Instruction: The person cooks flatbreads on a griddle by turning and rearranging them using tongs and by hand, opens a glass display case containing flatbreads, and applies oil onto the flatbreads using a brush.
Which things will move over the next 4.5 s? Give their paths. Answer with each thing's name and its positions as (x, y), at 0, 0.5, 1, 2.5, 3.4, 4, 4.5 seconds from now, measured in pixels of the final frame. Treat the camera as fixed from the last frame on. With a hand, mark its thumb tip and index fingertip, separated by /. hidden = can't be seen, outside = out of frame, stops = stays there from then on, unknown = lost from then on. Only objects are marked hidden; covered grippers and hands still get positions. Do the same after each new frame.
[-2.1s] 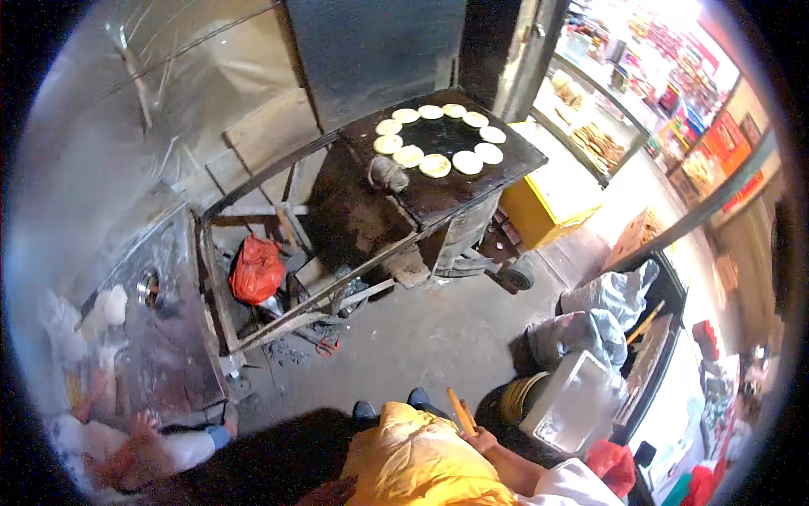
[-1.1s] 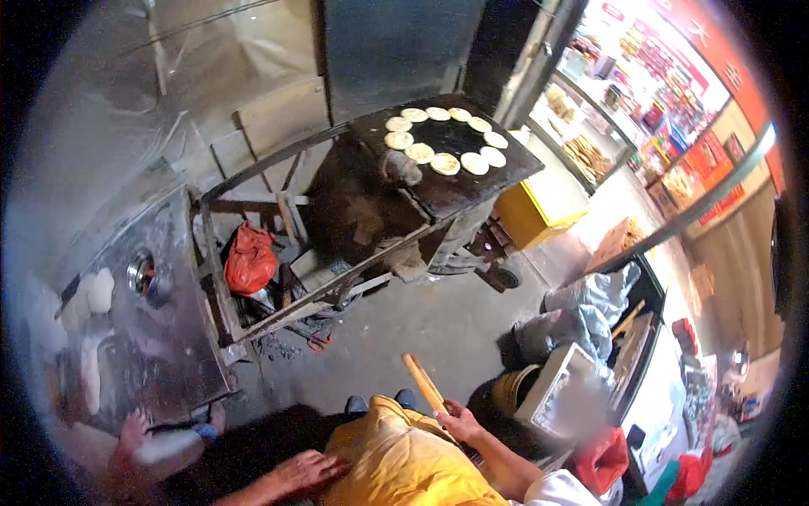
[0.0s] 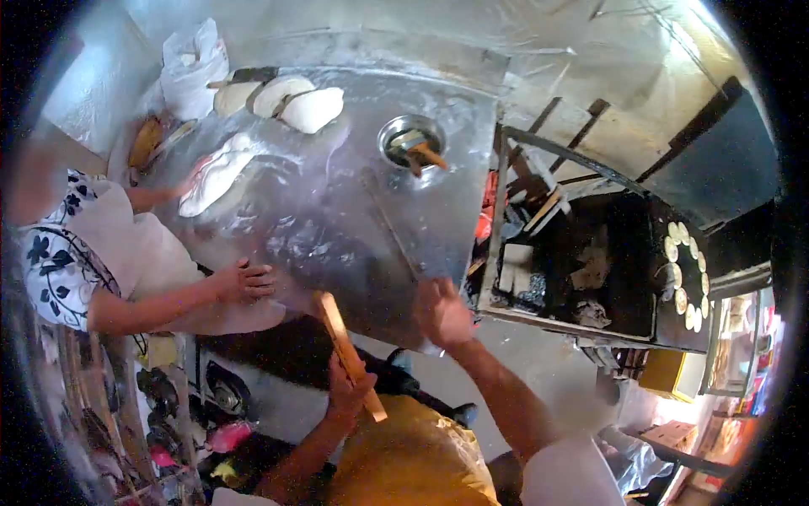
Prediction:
wooden tongs: (350, 357) (369, 289) (459, 274) hidden hidden hidden hidden
long metal tongs: (397, 238) (468, 283) (574, 461) (701, 314) (708, 298) (695, 351) (689, 394)
pale round flatbread: (671, 249) (671, 249) (671, 249) (680, 252) (688, 251) stops
left hand: (374, 375)/(348, 351) (373, 331)/(348, 292) (473, 327)/(478, 287) (690, 253)/(690, 246) (691, 241)/(696, 230) (688, 298)/(695, 284) (654, 375)/(649, 372)
right hand: (424, 311)/(427, 292) (475, 348)/(477, 340) (547, 483)/(546, 479) (699, 345)/(697, 343) (708, 321)/(708, 319) (690, 377)/(692, 373) (681, 410)/(685, 407)

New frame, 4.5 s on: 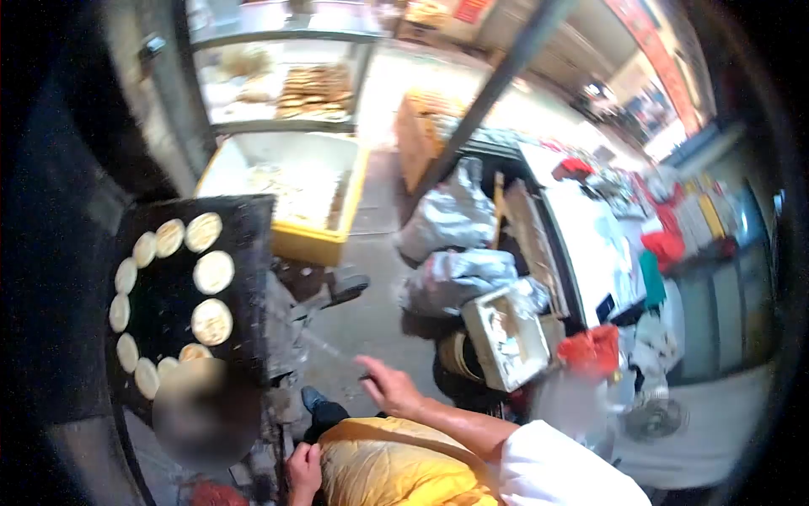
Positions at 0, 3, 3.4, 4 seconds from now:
long metal tongs: (336, 355) (469, 452) (464, 454) (460, 450)
left hand: (315, 447)/(313, 450) (344, 490)/(337, 483) (328, 492)/(327, 488) (336, 505)/(329, 502)
right hand: (368, 383)/(361, 368) (477, 475)/(475, 471) (474, 475)/(472, 472) (476, 470)/(478, 467)

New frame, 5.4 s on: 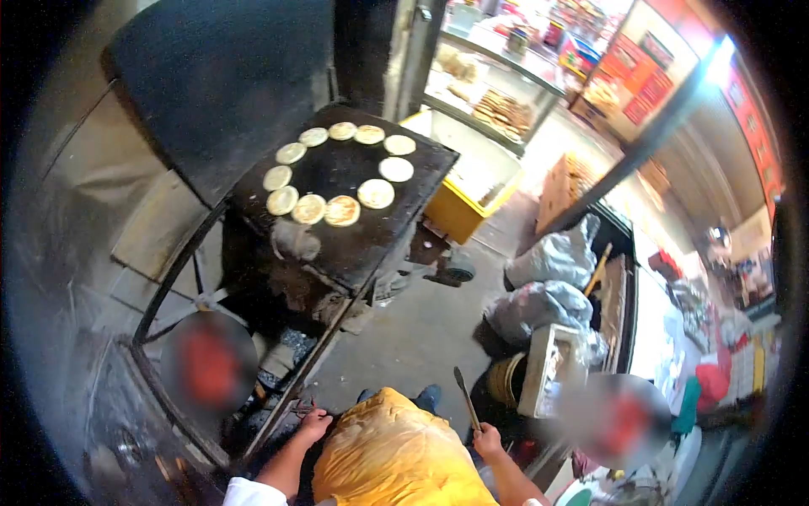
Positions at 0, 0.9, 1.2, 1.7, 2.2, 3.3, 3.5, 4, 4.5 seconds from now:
long metal tongs: (468, 401) (491, 291) (496, 248) (438, 158) (427, 181) (438, 254) (492, 324) hidden hidden
left hand: (332, 418)/(324, 413) (410, 367)/(407, 361) (385, 343)/(382, 338) (286, 218)/(284, 212) (284, 189)/(275, 172) (390, 276)/(391, 271) (414, 301)/(414, 305) unknown
right hand: (476, 433)/(474, 432) (545, 355)/(540, 349) (516, 281)/(510, 272) (454, 175)/(450, 171) (448, 214)/(444, 205) (458, 296)/(456, 290) (497, 355)/(496, 357) unknown

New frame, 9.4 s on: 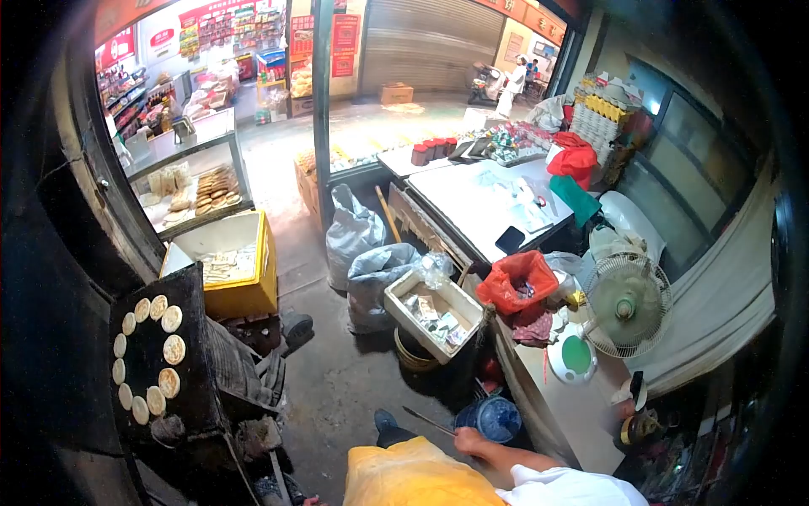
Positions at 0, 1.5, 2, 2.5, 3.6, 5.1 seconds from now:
long metal tongs: (430, 421) (426, 422) (421, 420) (367, 375) hidden (271, 357)
left hand: (316, 497)/(315, 497) (323, 498)/(319, 495) (319, 494)/(317, 494) outside unknown
right hand: (457, 439)/(455, 438) (452, 439)/(452, 438) (451, 433)/(451, 433) (399, 374)/(400, 372) unknown

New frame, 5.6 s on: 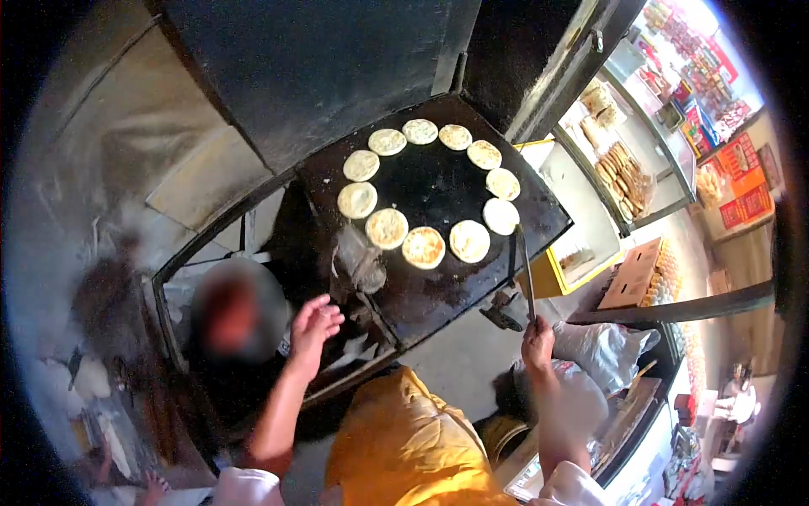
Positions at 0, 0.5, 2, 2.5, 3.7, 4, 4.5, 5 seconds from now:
long metal tongs: (527, 276) (515, 299) (489, 309) (490, 348) (478, 487) (475, 484) (462, 493) outside
left hand: (326, 310)/(329, 299) (335, 202)/(334, 202) (392, 252)/(394, 215) (442, 301)/(448, 269) (405, 422)/(400, 401) (341, 399)/(323, 377) (361, 441)/(370, 427) (364, 426)/(363, 414)
right hand: (534, 326)/(532, 319) (513, 354)/(510, 348) (492, 366)/(492, 358) (494, 404)/(496, 396) (462, 505)/(460, 505) outside outside outside

